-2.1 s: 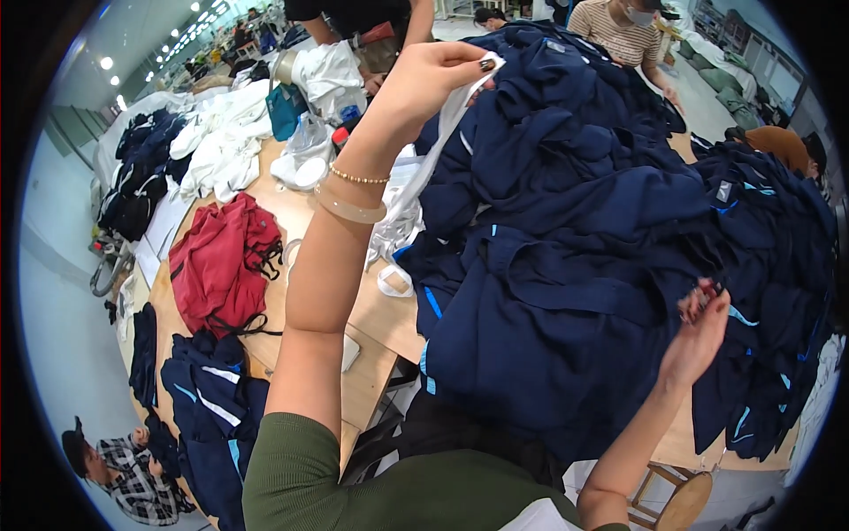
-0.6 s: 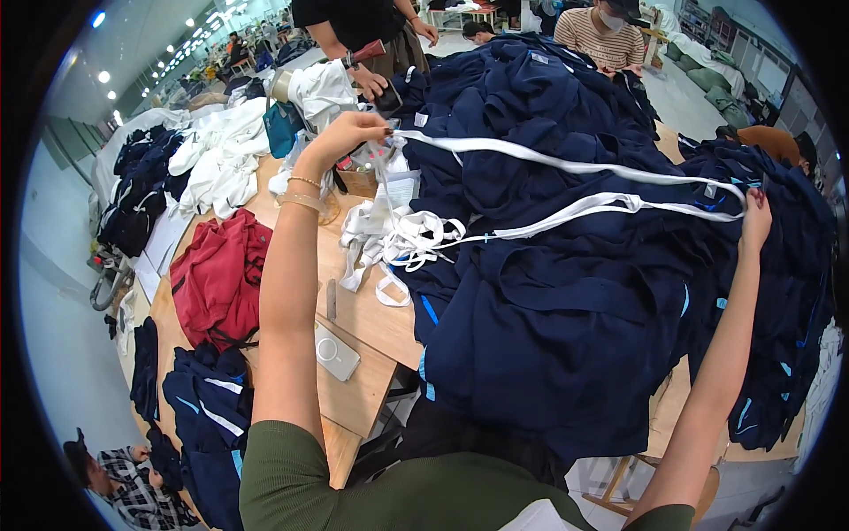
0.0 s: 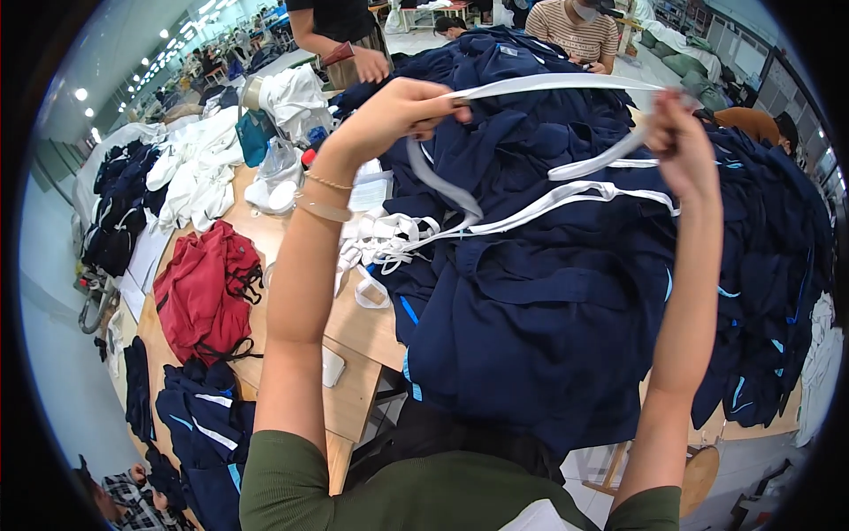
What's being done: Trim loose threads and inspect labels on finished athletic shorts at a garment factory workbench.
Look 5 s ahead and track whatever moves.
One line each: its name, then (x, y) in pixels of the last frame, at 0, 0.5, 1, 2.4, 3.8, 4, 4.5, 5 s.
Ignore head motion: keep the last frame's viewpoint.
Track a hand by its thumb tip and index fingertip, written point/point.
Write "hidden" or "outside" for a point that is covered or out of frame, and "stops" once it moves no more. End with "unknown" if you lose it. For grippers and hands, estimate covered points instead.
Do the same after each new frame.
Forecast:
long tangled white fabric strip: (557, 196) (559, 194) (519, 200) (554, 198) (623, 184) (625, 183) (606, 185) (595, 169)
short white fabric tie: hidden hidden hidden hidden (524, 264) (524, 264) (507, 260) (521, 248)
red-handled thread snips: (683, 104) (762, 201) (611, 90) (605, 152) (573, 209) (574, 210) (675, 256) (695, 291)
left hand: (456, 101)/(461, 122) (287, 111)/(294, 117) (551, 20)/(556, 46) (506, 121)/(522, 105) (548, 214)/(580, 192) (546, 219)/(580, 195) (541, 184)/(557, 152) (584, 176)/(578, 160)
right hand: (662, 96)/(649, 99) (752, 180)/(744, 181) (614, 93)/(574, 75) (573, 161)/(561, 158) (568, 210)/(561, 225) (566, 210)/(563, 229) (676, 248)/(657, 269) (701, 287)/(678, 299)

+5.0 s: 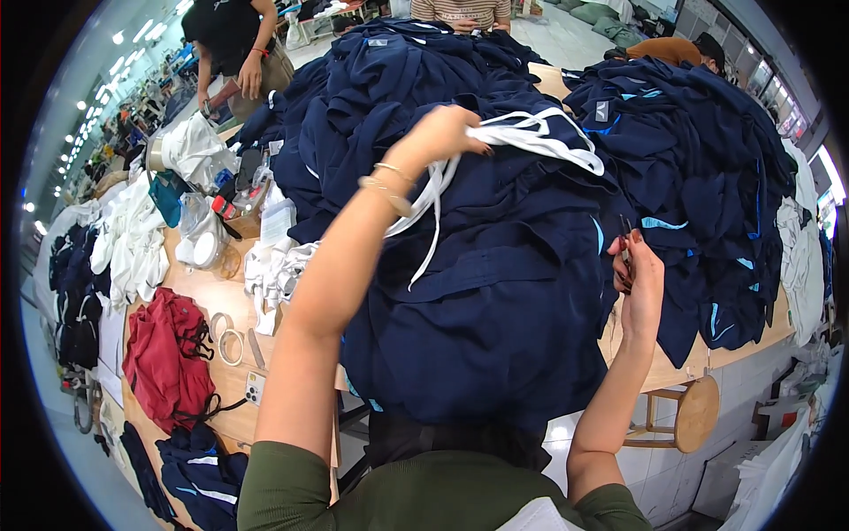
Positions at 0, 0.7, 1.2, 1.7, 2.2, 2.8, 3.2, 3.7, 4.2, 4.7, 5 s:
long tangled white fabric strip: (491, 137) (276, 261) (288, 265) stops
short white fabric tie: (432, 239) hidden hidden hidden (610, 265) (493, 218) (524, 214) (462, 208) (424, 333) (520, 290) (526, 285)
red-handled thread snips: (626, 242) (663, 274) (641, 306) (632, 311) stops
bundle of navy athletic shorts: (484, 316) (484, 316) (484, 316) (484, 316) (484, 316) (483, 325) (488, 321) (497, 340) (487, 291) (490, 349) (488, 351)
left hand: (481, 147)/(473, 132) (240, 186)/(231, 191) (272, 191)/(277, 176) (565, 217)/(586, 197) (473, 275)/(484, 219) (508, 284)/(505, 204) (504, 270)/(512, 253) (521, 297)/(512, 219) (481, 261)/(478, 256) (503, 326)/(523, 317) (510, 335)/(514, 315)
right hand: (636, 234)/(614, 252) (669, 267)/(652, 280) (640, 317)/(649, 308) (539, 253)/(523, 238) (564, 272)/(577, 264) (507, 227)/(499, 210) (525, 222)/(512, 210) (490, 205)/(483, 202) (457, 333)/(452, 321) (513, 285)/(496, 284) (521, 283)/(496, 290)

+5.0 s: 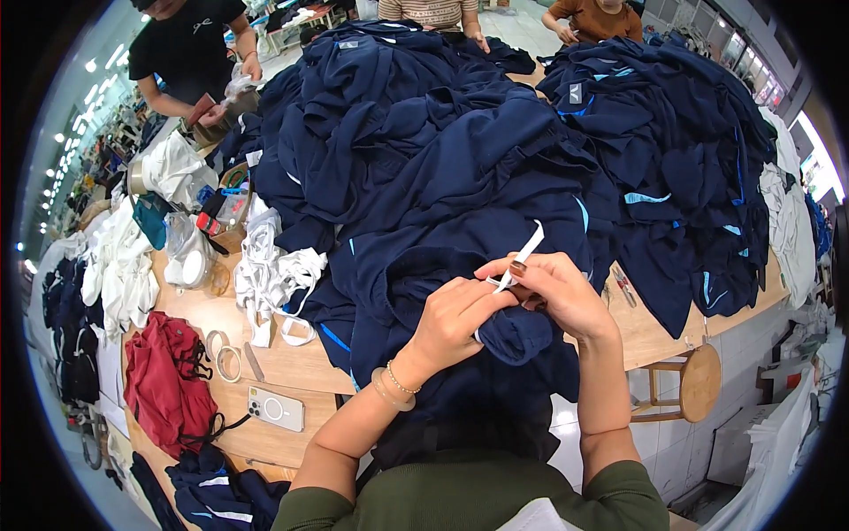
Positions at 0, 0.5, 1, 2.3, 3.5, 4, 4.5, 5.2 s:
short white fabric tie: (515, 268) (504, 274) (485, 274) (475, 337) (462, 320) (459, 311) (467, 305) (477, 305)
bundle of navy athletic shorts: (484, 339) (484, 354) (478, 338) (457, 351) stops
left hand: (504, 320)/(506, 299) (501, 332)/(500, 307) (469, 308)/(465, 283) (381, 293)/(388, 308) (391, 270)/(408, 278) (474, 282)/(475, 253) (444, 312)/(446, 306) (460, 307)/(463, 303)
right hand: (509, 267)/(485, 277) (512, 249)/(498, 244) (502, 269)/(499, 267) (571, 276)/(564, 288) (477, 299)/(470, 301) (477, 306)/(471, 311) (484, 298)/(474, 299) (480, 302)/(477, 300)

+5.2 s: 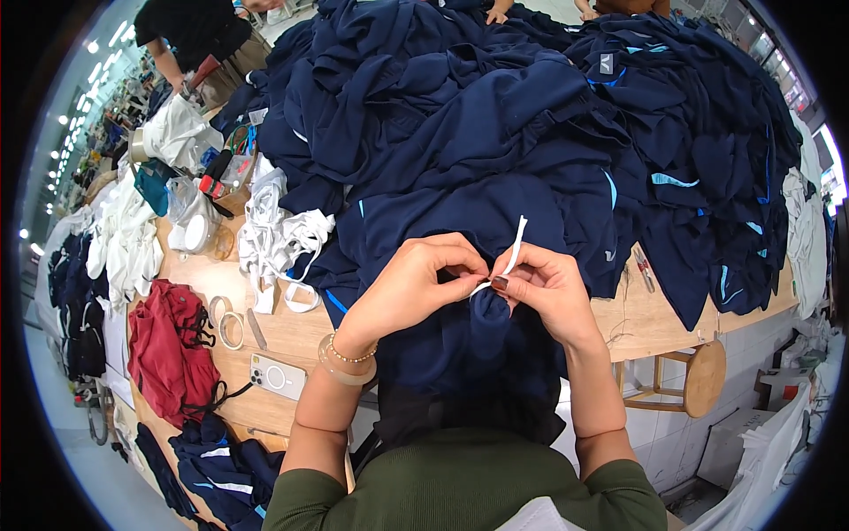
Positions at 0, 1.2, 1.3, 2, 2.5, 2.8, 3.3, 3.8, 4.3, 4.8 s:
short white fabric tie: (494, 280) (504, 294) (504, 294) (405, 180) (334, 56) (441, 77) (510, 102) hidden hidden hidden
bundle of navy athletic shorts: (467, 335) (467, 335) (467, 335) (459, 337) (512, 241) (581, 183) (473, 176) (665, 86) outside (545, 39)
left hand: (476, 282)/(479, 277) (464, 312)/(465, 312) (464, 314)/(465, 313) (437, 227)/(434, 211) (311, 132)/(354, 114) (386, 274)/(408, 219) (421, 270)/(396, 224) (398, 271)/(410, 247) (425, 289)/(437, 277) (431, 290)/(439, 277)
right hand: (498, 278)/(494, 275) (537, 258)/(530, 258) (537, 255)/(530, 256) (513, 287)/(509, 196) (493, 254)/(484, 193) (579, 83)/(563, 79) (420, 259)/(438, 171) (586, 90)/(568, 73) outside (564, 84)/(566, 73)

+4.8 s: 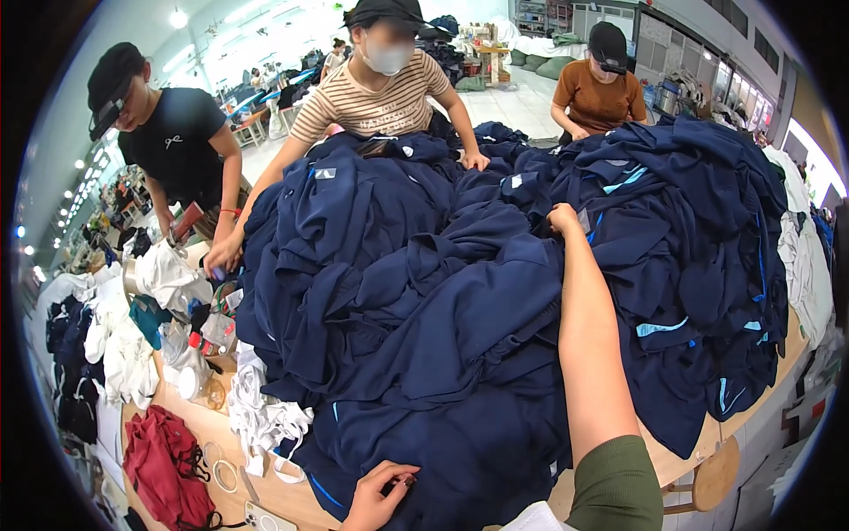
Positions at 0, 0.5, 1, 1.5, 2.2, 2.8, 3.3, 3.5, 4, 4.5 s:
red-handled thread snips: hidden hidden (633, 424) (631, 408) (638, 437) (609, 257) (601, 174) (595, 318) (552, 390) hidden
bundle of navy athletic shorts: (520, 196) (519, 245) (519, 245) (519, 245) (519, 245) (519, 245) hidden hidden hidden hidden
navy shorts with light blue stripes: (464, 319) (464, 319) (464, 319) (464, 319) (449, 312) (432, 329) (441, 348) (447, 411) stops
navy shorts with light blue stripes: (464, 445) (464, 445) (464, 445) (464, 445) (464, 445) (464, 445) (464, 445) (464, 445) (458, 404) (460, 406)
left hand: (408, 481)/(416, 470) (418, 479)/(409, 441) (422, 471)/(421, 437) (428, 456)/(414, 433) (328, 314)/(321, 287) (321, 219)/(306, 217) (343, 275)/(332, 234) (423, 468)/(437, 437) (413, 313)/(417, 299) (353, 270)/(376, 264)
right hand: (549, 221)/(550, 207) (572, 202)/(572, 178) (636, 425)/(646, 419) (634, 414)/(641, 410) (626, 417)/(621, 417) (594, 261)/(607, 263) (588, 194)/(592, 174) (576, 329)/(564, 309) (526, 382)/(540, 357) (666, 296)/(638, 282)

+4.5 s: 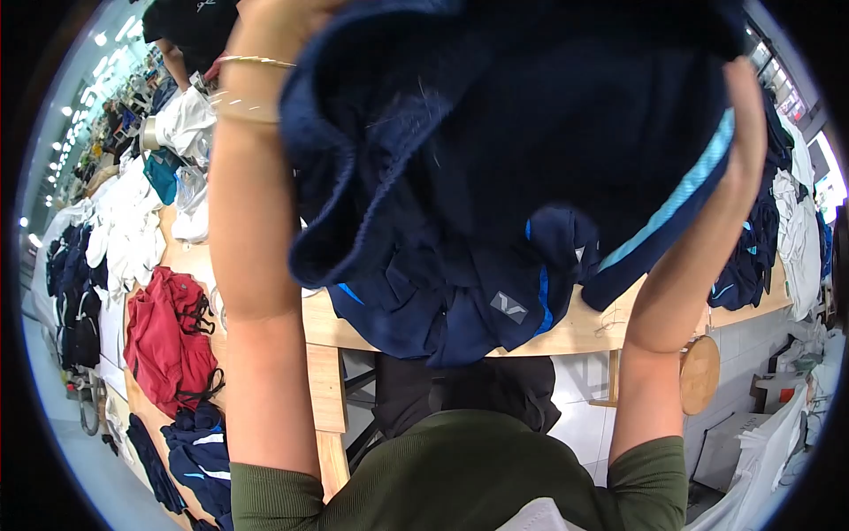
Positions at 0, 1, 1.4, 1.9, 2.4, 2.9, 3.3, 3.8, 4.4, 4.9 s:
red-handled thread snips: hidden (643, 128) (618, 169) (634, 105) (559, 215) (518, 237) (552, 249) (585, 246) (608, 257) (544, 257)
navy shorts with light blue stripes: (517, 133) (503, 238) (503, 273) (538, 252) (492, 260) (508, 258) (497, 257) (505, 262) (512, 266) (499, 270)
left hand: (463, 4)/(471, 12) (398, 194)/(408, 164) (445, 245)/(459, 236) (510, 279)/(504, 266) (485, 267)/(489, 254) (503, 274)/(494, 251) (479, 261)/(477, 246) (481, 257)/(480, 246) (493, 266)/(491, 250) (482, 267)/(484, 249)
right hand: (664, 78)/(644, 73) (609, 135)/(604, 142) (593, 175)/(594, 179) (609, 103)/(605, 109) (533, 216)/(535, 204) (496, 246)/(500, 250) (525, 253)/(527, 254) (556, 249)/(557, 253) (579, 261)/(578, 263) (537, 264)/(531, 231)

